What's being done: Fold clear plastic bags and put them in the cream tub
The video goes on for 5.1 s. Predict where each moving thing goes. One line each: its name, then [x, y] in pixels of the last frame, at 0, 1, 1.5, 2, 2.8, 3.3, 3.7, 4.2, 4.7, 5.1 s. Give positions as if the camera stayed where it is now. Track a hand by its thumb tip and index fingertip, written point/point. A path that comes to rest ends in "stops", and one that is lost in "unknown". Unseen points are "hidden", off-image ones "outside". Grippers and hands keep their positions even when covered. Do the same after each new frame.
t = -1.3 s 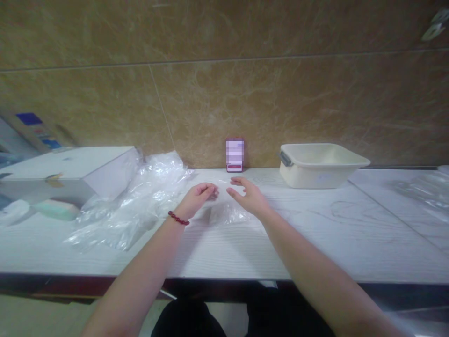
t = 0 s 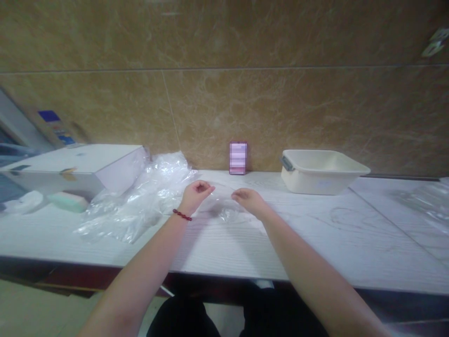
clear plastic bag: [226, 208] [231, 191] [228, 207] [233, 187] [237, 179] [238, 172] [240, 177] [240, 163] [240, 197] [242, 206]
left hand: [213, 188]/[210, 187] [217, 203]/[220, 194] [217, 190]/[218, 187] [215, 174]/[216, 168] [218, 163]/[212, 157] [215, 164]/[216, 159] [219, 167]/[220, 160] [226, 151]/[225, 153] [224, 213]/[226, 213] [216, 218]/[222, 218]
right hand: [234, 197]/[231, 198] [249, 178]/[247, 182] [250, 175]/[247, 179] [249, 163]/[249, 167] [253, 147]/[250, 154] [252, 147]/[250, 153] [256, 147]/[252, 151] [256, 144]/[253, 151] [257, 210]/[251, 209] [261, 226]/[256, 223]

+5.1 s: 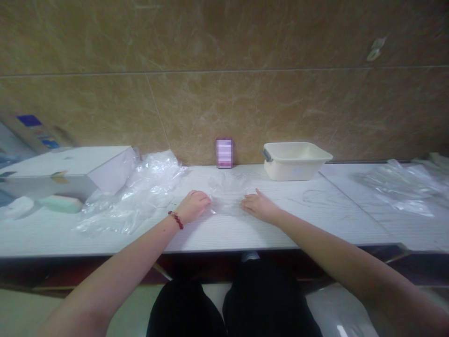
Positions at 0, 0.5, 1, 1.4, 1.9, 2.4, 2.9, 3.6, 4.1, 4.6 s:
left hand: [206, 207]/[211, 206] [241, 223]/[240, 210] [251, 236]/[247, 215] [252, 238]/[249, 218] [212, 215]/[216, 210] [219, 215]/[224, 201] [228, 205]/[231, 194] [226, 187]/[228, 180] [232, 186]/[232, 176] [204, 177]/[205, 175]
right hand: [244, 210]/[240, 208] [237, 191]/[230, 193] [230, 201]/[224, 192] [235, 184]/[233, 174] [238, 191]/[236, 185] [222, 217]/[226, 200] [221, 219]/[227, 201] unknown

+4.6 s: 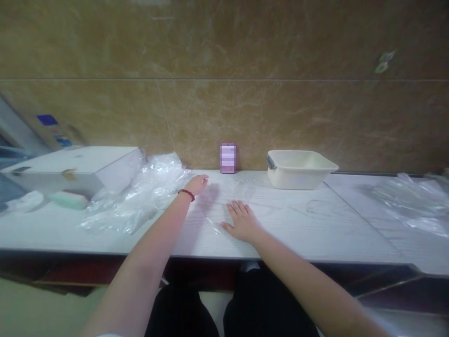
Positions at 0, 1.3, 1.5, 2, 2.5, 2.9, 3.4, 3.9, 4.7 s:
clear plastic bag: [226, 203] [218, 208] [217, 208] [217, 207] [219, 205] [220, 206] [221, 206] [227, 202] [237, 201]
left hand: [206, 181]/[208, 179] [207, 206]/[207, 189] [208, 206]/[209, 189] [210, 211]/[210, 201] [208, 206]/[211, 200] [210, 209]/[212, 203] [209, 211]/[211, 202] [206, 204]/[208, 196] [237, 206]/[240, 200]
right hand: [222, 224]/[228, 205] [216, 202]/[212, 196] [215, 200]/[210, 191] [222, 202]/[218, 205] [225, 205]/[221, 207] [226, 206]/[222, 207] [223, 207]/[222, 203] [244, 190]/[244, 188] [251, 188]/[250, 187]

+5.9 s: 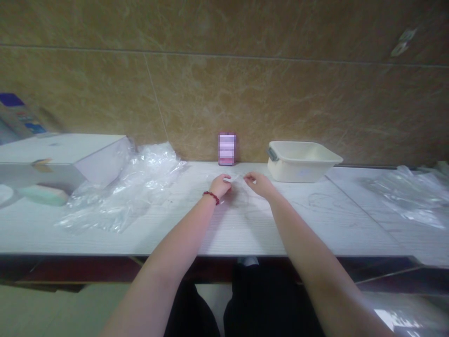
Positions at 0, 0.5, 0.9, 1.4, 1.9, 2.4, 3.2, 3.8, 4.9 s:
clear plastic bag: [235, 192] [234, 193] [234, 193] [235, 194] [235, 195] [235, 196] [233, 195] [235, 196] [225, 202]
left hand: [230, 186]/[231, 179] [229, 185]/[231, 182] [230, 187]/[232, 185] [231, 188]/[233, 185] [232, 189]/[233, 184] [237, 199]/[235, 192] [232, 192]/[231, 186] [228, 192]/[225, 186] [214, 240]/[219, 223]
right hand: [245, 182]/[243, 180] [241, 194]/[240, 187] [246, 191]/[243, 185] [246, 190]/[242, 187] [246, 193]/[242, 189] [247, 198]/[242, 186] [246, 199]/[243, 186] [246, 200]/[244, 186] [245, 230]/[239, 226]

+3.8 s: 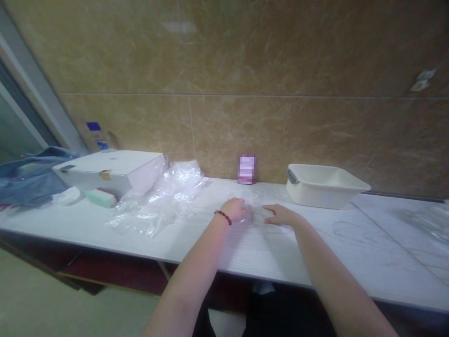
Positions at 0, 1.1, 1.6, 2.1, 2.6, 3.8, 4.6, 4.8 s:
clear plastic bag: [254, 214] [245, 219] [249, 222] [250, 220] [248, 210] [249, 207] stops
left hand: [247, 210]/[244, 203] [236, 255]/[240, 239] [235, 241]/[238, 240] [240, 231]/[240, 230] [237, 207]/[234, 210] [255, 212]/[255, 206] [261, 221]/[259, 209] [260, 221]/[259, 209]
right hand: [265, 219]/[263, 205] [265, 250]/[259, 245] [271, 252]/[263, 237] [264, 232]/[257, 234] [261, 209]/[265, 213] [256, 207]/[263, 210] [269, 218]/[269, 215] [266, 206]/[264, 205]

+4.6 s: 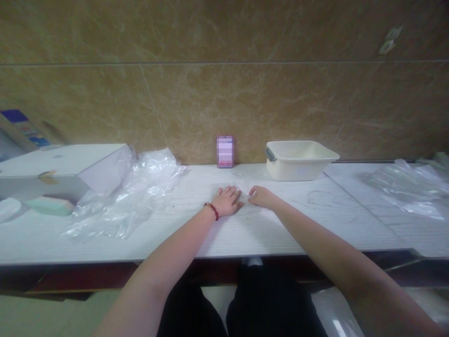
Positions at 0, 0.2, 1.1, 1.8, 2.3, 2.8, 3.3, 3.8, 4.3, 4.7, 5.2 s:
clear plastic bag: [233, 193] [233, 192] [230, 193] [233, 194] [234, 192] [229, 189] [229, 192] [228, 188] [231, 184] stops
left hand: [242, 203]/[240, 192] [242, 203]/[241, 191] [230, 197]/[229, 189] [237, 197]/[233, 185] [239, 206]/[239, 194] [222, 181]/[226, 180] [219, 185]/[222, 179] [212, 178]/[218, 174] [219, 185]/[222, 179] [220, 186]/[221, 174] [221, 187]/[221, 172]
right hand: [250, 199]/[250, 196] [246, 188]/[245, 187] [232, 196]/[232, 186] [251, 207]/[247, 201] [249, 197]/[249, 197] [237, 185]/[235, 186] [240, 184]/[236, 180] [245, 186]/[243, 185] [243, 179]/[246, 175] [242, 176]/[240, 179] [240, 187]/[238, 185]

